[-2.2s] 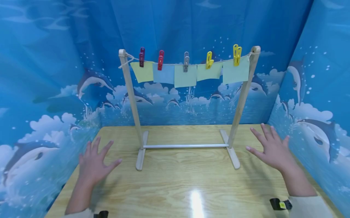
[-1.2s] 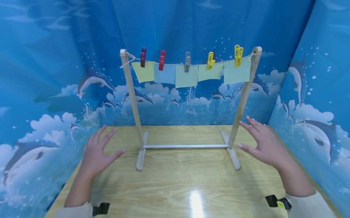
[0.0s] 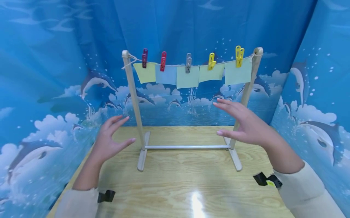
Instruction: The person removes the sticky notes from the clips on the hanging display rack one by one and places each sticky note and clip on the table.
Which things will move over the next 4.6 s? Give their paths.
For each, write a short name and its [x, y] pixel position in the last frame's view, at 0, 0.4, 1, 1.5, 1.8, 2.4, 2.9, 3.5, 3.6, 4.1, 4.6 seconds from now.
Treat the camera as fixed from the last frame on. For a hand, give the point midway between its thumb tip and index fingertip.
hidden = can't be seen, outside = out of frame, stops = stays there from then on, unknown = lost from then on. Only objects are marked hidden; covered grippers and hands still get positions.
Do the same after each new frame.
left hand: [131, 128] [133, 125] [137, 121] [142, 116] [145, 112] [149, 103] [152, 99] [156, 92] [156, 90] [153, 86] [149, 83]
right hand: [215, 119] [208, 115] [198, 102] [186, 90] [177, 85] [164, 70] [157, 62] [151, 56] [150, 55] [145, 55] [147, 53]

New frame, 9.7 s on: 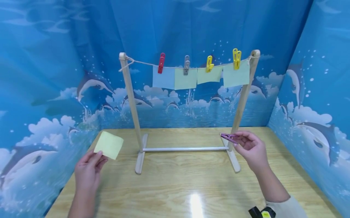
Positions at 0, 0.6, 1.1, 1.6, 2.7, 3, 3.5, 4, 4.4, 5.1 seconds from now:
yellow sticky note: [109, 145] [103, 154] [102, 157] [102, 158] [111, 154] [117, 151] [123, 152] [125, 155] stops
purple clothespin: [229, 138] [241, 143] [255, 146] [264, 149] [267, 153] [266, 153] [262, 153] [258, 155] stops
left hand: [100, 150] [94, 158] [94, 163] [94, 164] [102, 159] [109, 156] [115, 156] [116, 158] [115, 160] [115, 155]
right hand: [234, 139] [245, 145] [258, 148] [266, 152] [269, 155] [268, 156] [265, 156] [262, 157] [262, 157] [261, 147]

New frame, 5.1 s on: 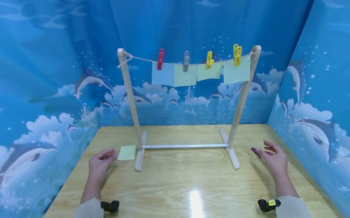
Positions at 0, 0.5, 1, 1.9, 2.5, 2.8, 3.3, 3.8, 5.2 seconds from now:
left hand: [115, 152] [118, 145] [122, 138] [136, 122] [144, 114] [146, 111] [150, 103] [153, 95] [155, 81]
right hand: [261, 144] [254, 137] [246, 133] [233, 120] [223, 110] [218, 103] [206, 92] [193, 79] [163, 55]

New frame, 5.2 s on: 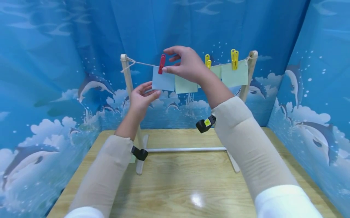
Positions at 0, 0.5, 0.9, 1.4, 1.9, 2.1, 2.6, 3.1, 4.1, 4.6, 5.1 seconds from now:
blue sticky note: [164, 79] [164, 79] [163, 80] [162, 80] [159, 81] [155, 81] [148, 83] [145, 91] [143, 110] [139, 118] [135, 124]
red clothespin: [162, 64] [161, 65] [161, 66] [162, 68] [163, 63] [164, 61] [170, 71] [181, 83] [197, 111] [205, 118] [217, 124]
left hand: [156, 85] [158, 86] [157, 85] [156, 86] [151, 87] [148, 87] [142, 89] [138, 96] [136, 115] [133, 123] [128, 128]
right hand: [163, 60] [161, 60] [161, 62] [162, 63] [165, 59] [166, 59] [173, 70] [184, 82] [201, 109] [211, 117] [222, 124]

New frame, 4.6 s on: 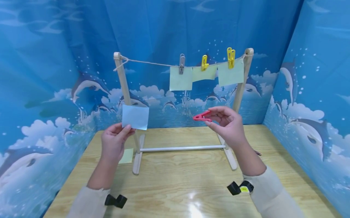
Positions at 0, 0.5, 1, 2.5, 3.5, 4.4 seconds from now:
blue sticky note: [135, 117] [131, 124] [124, 130] [103, 150] [99, 160] [104, 157]
red clothespin: [202, 117] [214, 123] [224, 129] [257, 143] [270, 154] [273, 158]
left hand: [129, 122] [124, 128] [116, 134] [93, 156] [90, 166] [94, 164]
right hand: [207, 116] [218, 123] [230, 129] [261, 145] [271, 154] [276, 160]

